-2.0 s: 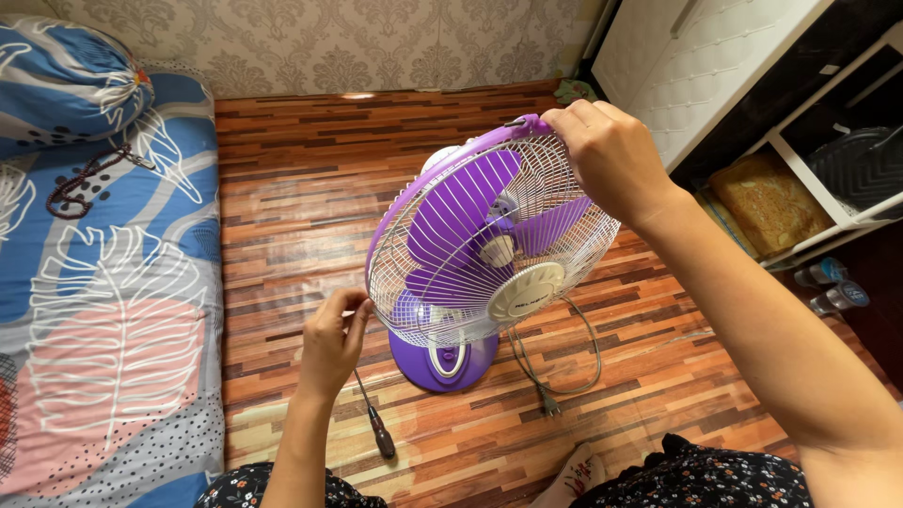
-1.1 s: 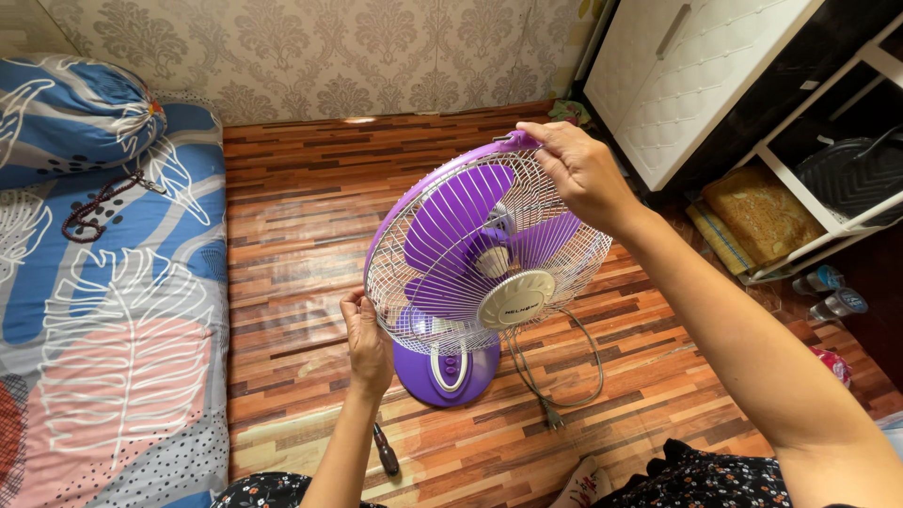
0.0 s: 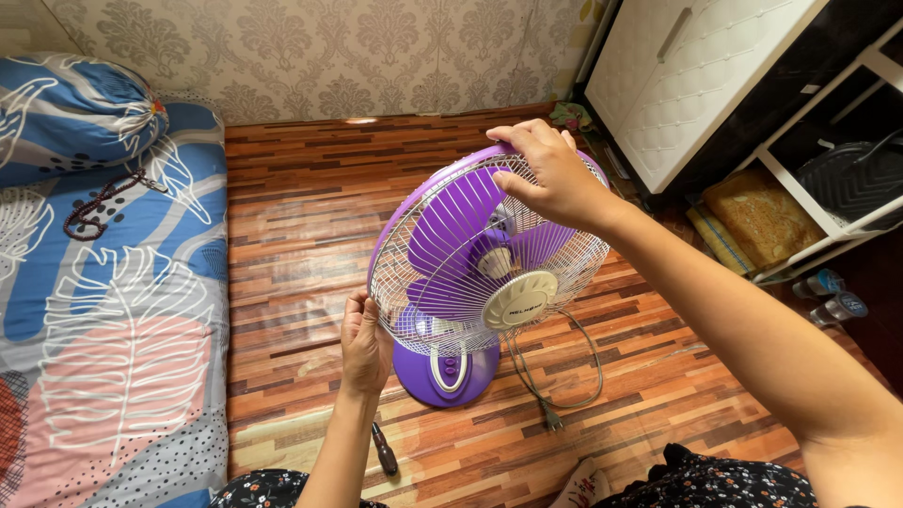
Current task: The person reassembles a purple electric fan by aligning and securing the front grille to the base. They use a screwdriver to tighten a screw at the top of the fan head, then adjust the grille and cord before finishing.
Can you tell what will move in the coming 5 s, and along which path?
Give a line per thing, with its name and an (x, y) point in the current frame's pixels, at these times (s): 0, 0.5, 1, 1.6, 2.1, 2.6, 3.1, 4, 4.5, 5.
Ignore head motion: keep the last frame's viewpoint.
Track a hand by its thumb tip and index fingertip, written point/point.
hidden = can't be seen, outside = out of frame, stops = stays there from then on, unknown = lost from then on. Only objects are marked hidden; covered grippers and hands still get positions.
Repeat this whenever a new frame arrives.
white wire front fan grille: (497, 254) (500, 257) (495, 254) (489, 248) (487, 244) (463, 272) (466, 285) (486, 241) (480, 238) (476, 243)
left hand: (371, 300)/(376, 294) (377, 302)/(379, 296) (371, 298)/(369, 290) (363, 269)/(360, 264) (356, 284)/(358, 272) (351, 321)/(354, 314) (337, 331)/(342, 319) (368, 309)/(363, 306) stops
right hand: (494, 179)/(491, 135) (505, 182)/(494, 133) (498, 177)/(485, 133) (477, 177)/(466, 135) (480, 161)/(475, 126) (476, 164)/(461, 118) (573, 222)/(601, 181) (573, 273)/(590, 235) (565, 271)/(582, 237) (565, 275)/(580, 241)

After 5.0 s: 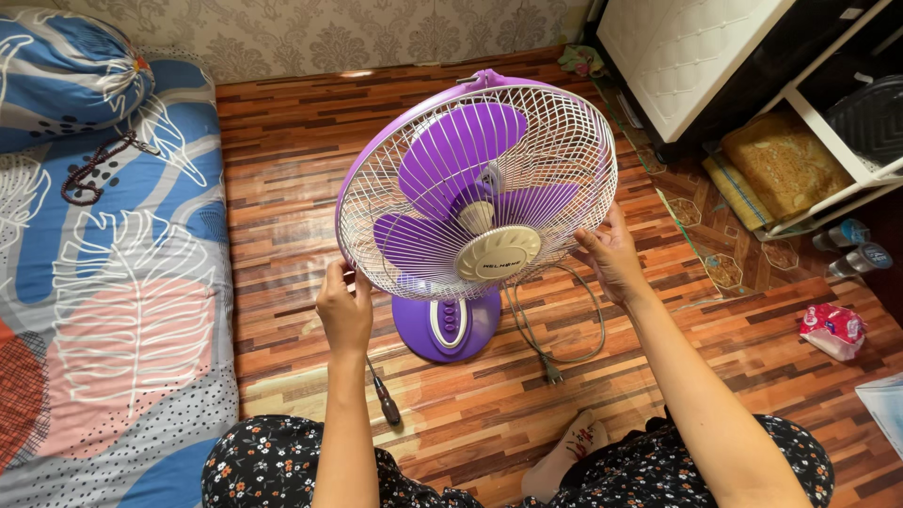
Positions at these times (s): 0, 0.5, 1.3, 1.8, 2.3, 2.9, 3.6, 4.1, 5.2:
white wire front fan grille: (480, 198) (477, 194) (469, 195) (476, 197) (469, 194) (478, 192) (466, 196) (462, 196) (454, 198)
purple electric table fan: (463, 217) (467, 212) (466, 210) (473, 212) (464, 208) (471, 206) (466, 210) (461, 211) (445, 208)
left hand: (366, 265)/(356, 264) (363, 268)/(355, 257) (358, 276)/(355, 263) (364, 276)/(361, 263) (372, 286)/(374, 270) (466, 297)/(433, 274) (459, 299)/(430, 281) (459, 299)/(426, 277) (450, 294)/(415, 274)
right hand: (578, 230)/(596, 193) (575, 227)/(590, 192) (583, 202)/(575, 191) (585, 207)/(578, 201) (580, 205)/(572, 199) (593, 210)/(585, 203) (602, 181)/(595, 163) (585, 119)/(572, 98) (465, 85)/(448, 66)

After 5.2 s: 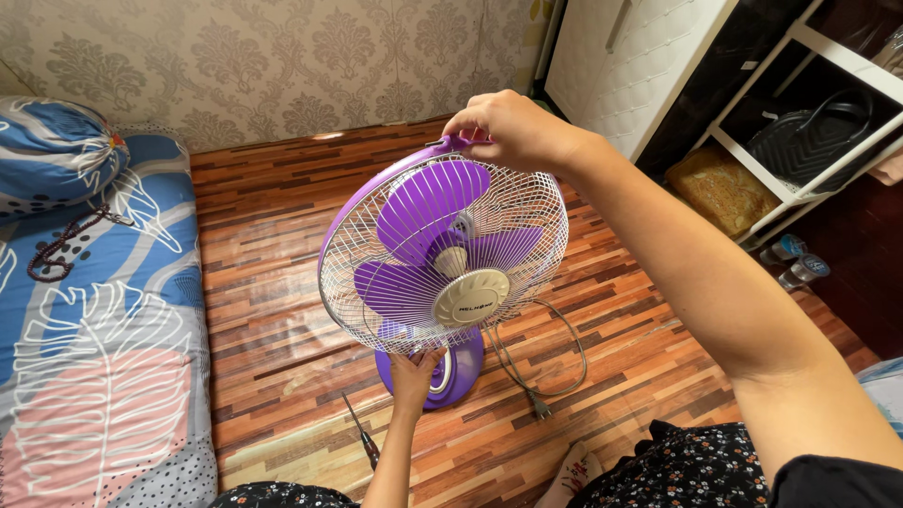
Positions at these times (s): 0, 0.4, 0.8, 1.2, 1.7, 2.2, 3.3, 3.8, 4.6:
left hand: (443, 348)/(407, 330) (442, 349)/(408, 331) (444, 348)/(407, 331) (443, 348)/(409, 335) (442, 346)/(408, 330) (446, 345)/(409, 328) (334, 316)/(328, 297) (327, 309)/(321, 302) (363, 264)/(320, 222)
right hand: (459, 155)/(445, 139) (456, 156)/(455, 141) (453, 159)/(431, 144) (449, 156)/(441, 152) (444, 157)/(438, 148) (524, 168)/(512, 140) (502, 213)/(503, 145) (497, 215)/(499, 148) (487, 218)/(488, 152)

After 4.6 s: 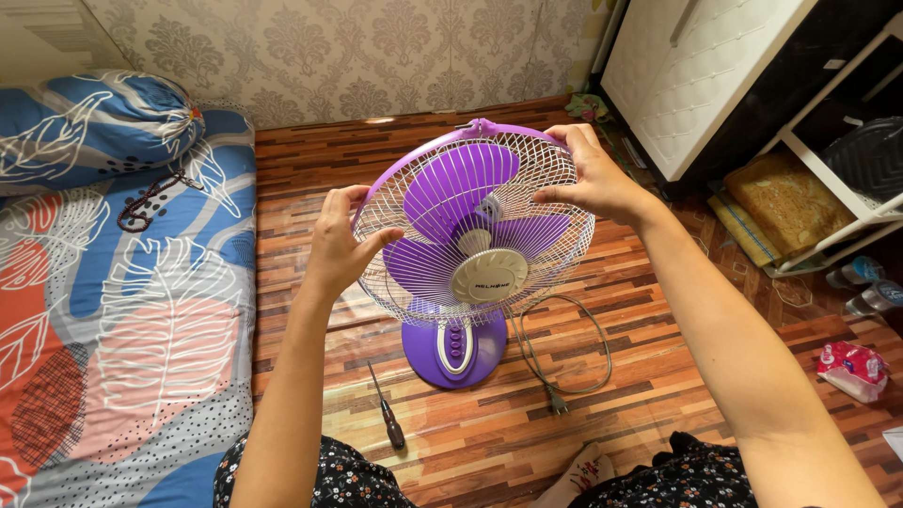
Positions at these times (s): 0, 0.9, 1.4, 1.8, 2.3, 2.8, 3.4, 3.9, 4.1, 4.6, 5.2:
left hand: (406, 237)/(370, 195) (463, 168)/(425, 125) (431, 127)/(420, 134) (438, 129)/(422, 133) (437, 133)/(417, 136) (430, 138)/(410, 143) (426, 141)/(408, 144) (458, 144)/(453, 134) (468, 140)/(460, 133) (466, 135)/(460, 132) (457, 137)/(446, 128)
right hand: (531, 203)/(540, 135) (491, 167)/(498, 125) (525, 161)/(542, 126) (514, 192)/(542, 155) (480, 194)/(506, 151) (451, 203)/(469, 155) (533, 181)/(548, 162) (527, 205)/(553, 175) (514, 201)/(536, 164) (478, 203)/(495, 158) (574, 219)/(585, 206)

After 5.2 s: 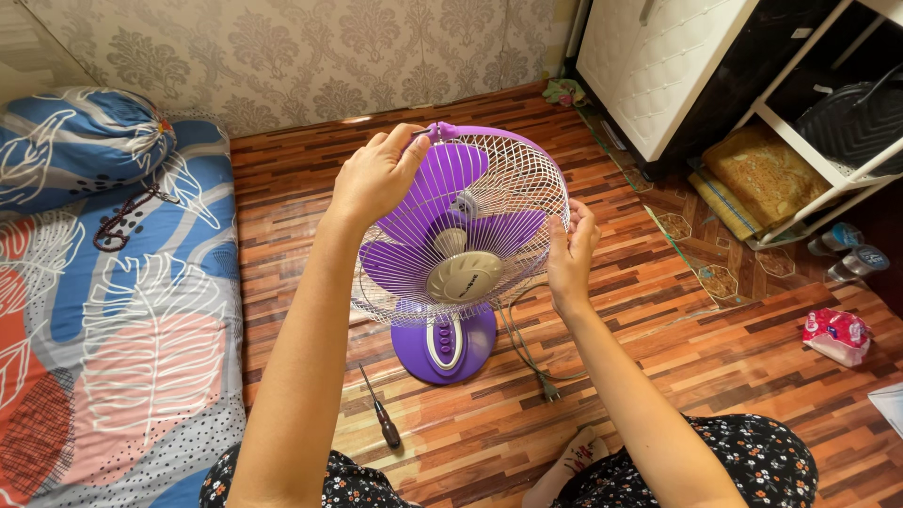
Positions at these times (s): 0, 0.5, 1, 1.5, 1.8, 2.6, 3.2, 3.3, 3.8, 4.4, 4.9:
left hand: (426, 142)/(416, 132) (424, 145)/(414, 138) (419, 141)/(412, 135) (416, 135)/(411, 133) (413, 135)/(405, 131) (417, 147)/(407, 142) (412, 142)/(403, 137) (411, 141)/(404, 137) (412, 142)/(404, 134) (412, 144)/(398, 132) (419, 142)/(410, 134)
right hand: (554, 216)/(566, 201) (534, 214)/(552, 197) (491, 212)/(515, 174) (482, 208)/(502, 168) (539, 208)/(560, 188) (543, 200)/(547, 184) (497, 195)/(514, 163) (488, 198)/(504, 163) (439, 209)/(440, 165) (552, 213)/(554, 205) (560, 209)/(556, 199)

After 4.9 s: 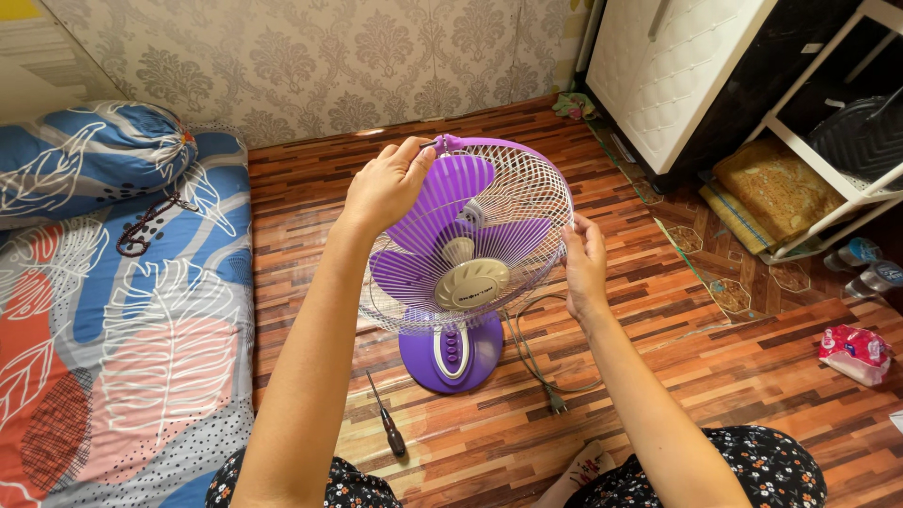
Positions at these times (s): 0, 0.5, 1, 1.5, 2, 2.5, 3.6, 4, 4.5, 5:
right hand: (568, 229)/(564, 219) (521, 212)/(544, 180) (496, 215)/(522, 170) (518, 224)/(542, 181) (561, 248)/(562, 242) (553, 232)/(564, 211) (491, 229)/(517, 176) (463, 227)/(486, 168) (549, 227)/(566, 207) (569, 253)/(565, 253)

